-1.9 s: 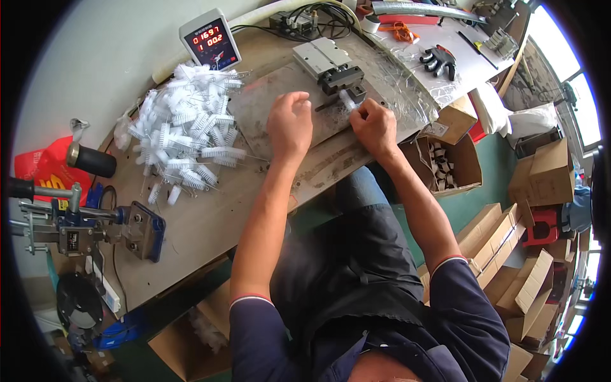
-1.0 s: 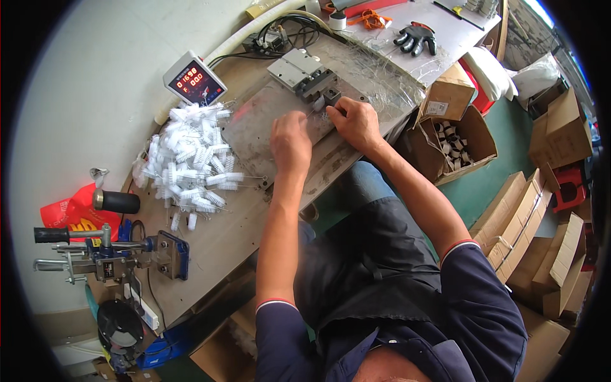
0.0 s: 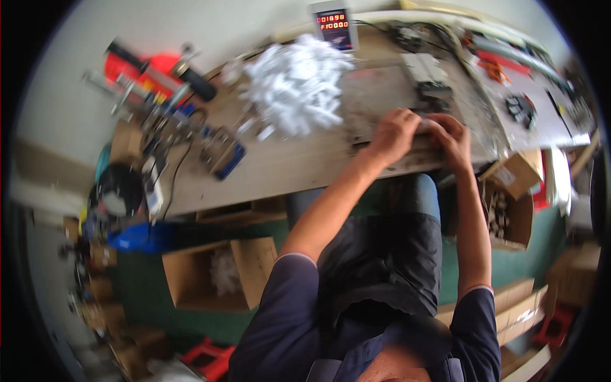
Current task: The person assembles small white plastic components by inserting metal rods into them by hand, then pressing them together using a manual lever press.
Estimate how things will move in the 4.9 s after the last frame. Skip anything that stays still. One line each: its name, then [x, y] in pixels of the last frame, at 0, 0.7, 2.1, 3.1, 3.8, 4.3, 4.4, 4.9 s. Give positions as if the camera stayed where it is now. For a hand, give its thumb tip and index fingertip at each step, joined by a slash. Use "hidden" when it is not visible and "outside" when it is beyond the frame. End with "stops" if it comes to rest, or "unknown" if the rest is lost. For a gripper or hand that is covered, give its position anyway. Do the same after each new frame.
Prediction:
small white bristle brush: [422, 124] [208, 153] [210, 149] [207, 150] [204, 154] [200, 161] [212, 166] [292, 142]
press lever with black grip: [127, 55] hidden [203, 126] [204, 121] [221, 130] [184, 104] [128, 56] [128, 56]
left hand: [414, 125]/[417, 123] [205, 162]/[206, 153] [206, 156]/[209, 149] [204, 159]/[204, 149] [202, 157]/[203, 151] [200, 165]/[199, 161] [211, 171]/[209, 166] [292, 148]/[289, 140]
right hand: [431, 123]/[429, 118] [262, 78]/[269, 74] [234, 153]/[219, 157] [221, 158]/[220, 154] [235, 167]/[240, 166] [244, 157]/[224, 144] [281, 126]/[277, 111] [342, 124]/[346, 123]

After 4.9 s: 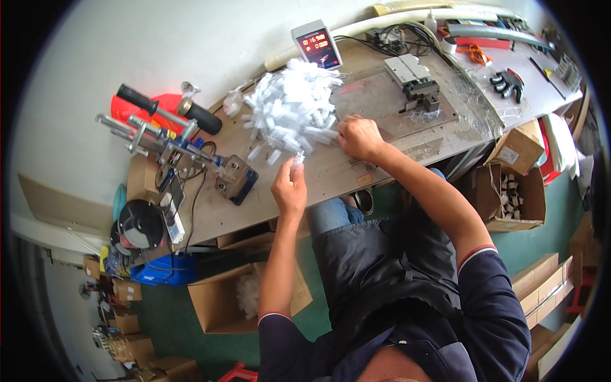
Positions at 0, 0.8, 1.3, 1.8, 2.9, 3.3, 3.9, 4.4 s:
small white bristle brush: [298, 161] [392, 96] [386, 93] [383, 93] [389, 109] [394, 113] [411, 121] [276, 126]
left hand: [299, 167]/[295, 160] [392, 101]/[390, 95] [386, 98]/[384, 95] [383, 99]/[380, 96] [386, 111]/[387, 104] [390, 112]/[393, 107] [402, 122]/[408, 112] [280, 131]/[266, 121]
right hand: [341, 137]/[344, 136] [429, 120]/[431, 124] [431, 119]/[433, 123] [427, 112]/[432, 118] [431, 113]/[430, 107] [424, 114]/[422, 108] [419, 117]/[417, 115] [336, 141]/[340, 137]

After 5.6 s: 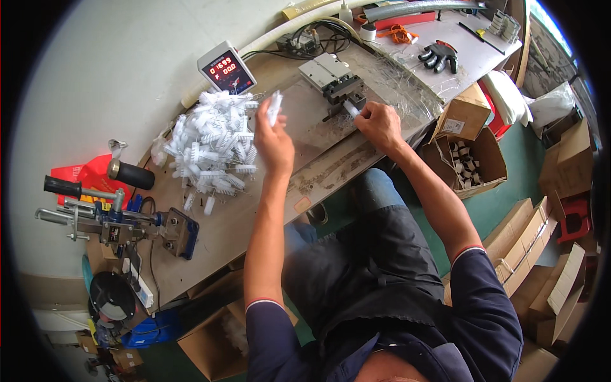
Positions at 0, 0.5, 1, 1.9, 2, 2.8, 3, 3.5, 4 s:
small white bristle brush: [274, 108] [285, 106] [284, 107] [324, 119] [323, 119] [323, 127] [338, 131] [231, 159] [195, 183]
small white bristle brush: [350, 109] [352, 107] [350, 107] [341, 106] [341, 106] [340, 118] [341, 120] hidden hidden
left hand: [273, 119]/[271, 101] [283, 118]/[281, 99] [280, 118]/[279, 99] [323, 123]/[320, 115] [321, 125]/[319, 116] [313, 129]/[319, 117] [322, 132]/[329, 122] [239, 155]/[234, 149] [197, 183]/[197, 184]
right hand: [359, 119]/[363, 119] [359, 117]/[364, 119] [356, 110]/[363, 115] [352, 110]/[358, 115] [352, 110]/[358, 115] [350, 111]/[347, 111] [347, 114]/[345, 113] [302, 138]/[302, 134] [239, 174]/[239, 171]

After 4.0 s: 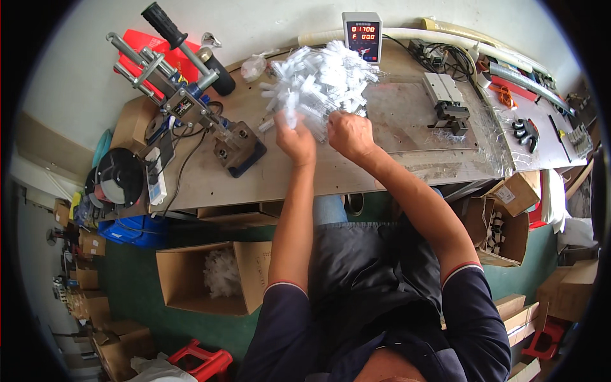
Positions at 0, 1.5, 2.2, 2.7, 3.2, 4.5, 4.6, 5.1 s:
small white bristle brush: [290, 110] [317, 116] [421, 105] [428, 114] [442, 126] [321, 100] stops
left hand: [293, 111]/[292, 112] [322, 116]/[321, 115] [421, 109]/[420, 111] [421, 118]/[422, 114] [432, 129]/[436, 122] [324, 102]/[322, 98] stops
right hand: [333, 126]/[333, 124] [446, 146]/[447, 148] [451, 141]/[453, 144] [452, 136]/[453, 141] [451, 134]/[453, 140] [362, 145]/[355, 139] [364, 137]/[358, 130] [347, 143]/[350, 139]

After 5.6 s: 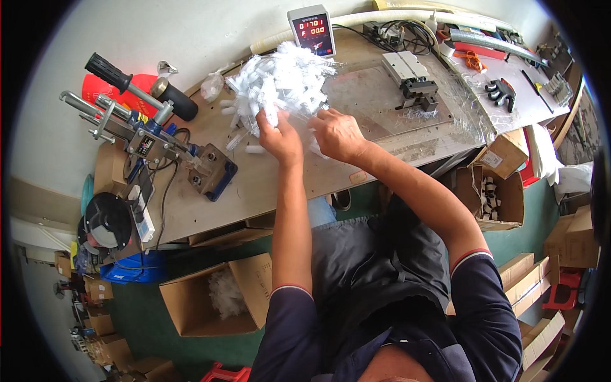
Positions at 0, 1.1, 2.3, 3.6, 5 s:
small white bristle brush: [270, 109] [285, 107] [281, 109] [366, 81] [394, 99]
small white bristle brush: hidden [343, 123] [379, 113] [419, 107] [407, 95]
left hand: [276, 108]/[273, 105] [289, 110]/[287, 104] [287, 110]/[283, 105] [360, 95]/[358, 87] [381, 111]/[381, 104]
right hand: [312, 136]/[317, 129] [345, 113]/[336, 114] [390, 124]/[392, 125] [422, 114]/[425, 118] [418, 109]/[422, 115]

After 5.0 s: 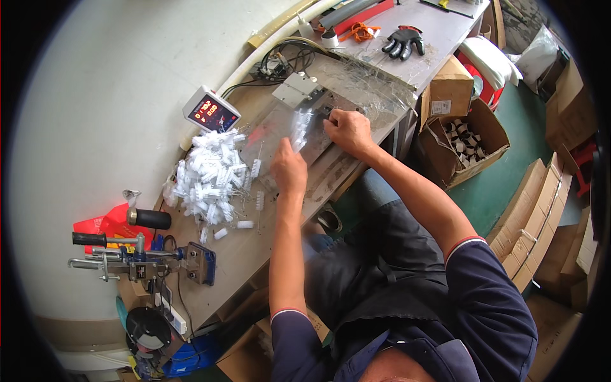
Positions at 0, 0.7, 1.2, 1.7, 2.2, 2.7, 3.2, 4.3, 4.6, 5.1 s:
small white bristle brush: [300, 129] [232, 173] [238, 169] [239, 170] [251, 156] [254, 152] [252, 155] [303, 124] [317, 121] [282, 135]
small white bristle brush: [256, 168] [256, 168] [262, 163] [318, 134] [328, 121] [326, 117] [324, 117] [318, 116] [322, 117] [293, 125]
left hand: [295, 147]/[291, 141] [236, 171]/[235, 168] [241, 168]/[239, 166] [244, 167]/[241, 164] [257, 164]/[255, 161] [259, 164]/[256, 160] [257, 161]/[254, 159] [301, 137]/[297, 133] [312, 140]/[308, 131] [293, 146]/[295, 146]
right hand: [326, 123]/[334, 124] [268, 164]/[267, 160] [273, 157]/[272, 153] [331, 141]/[335, 141] [337, 130]/[342, 129] [335, 127]/[340, 127] [332, 127]/[337, 127] [328, 123]/[334, 127] stops

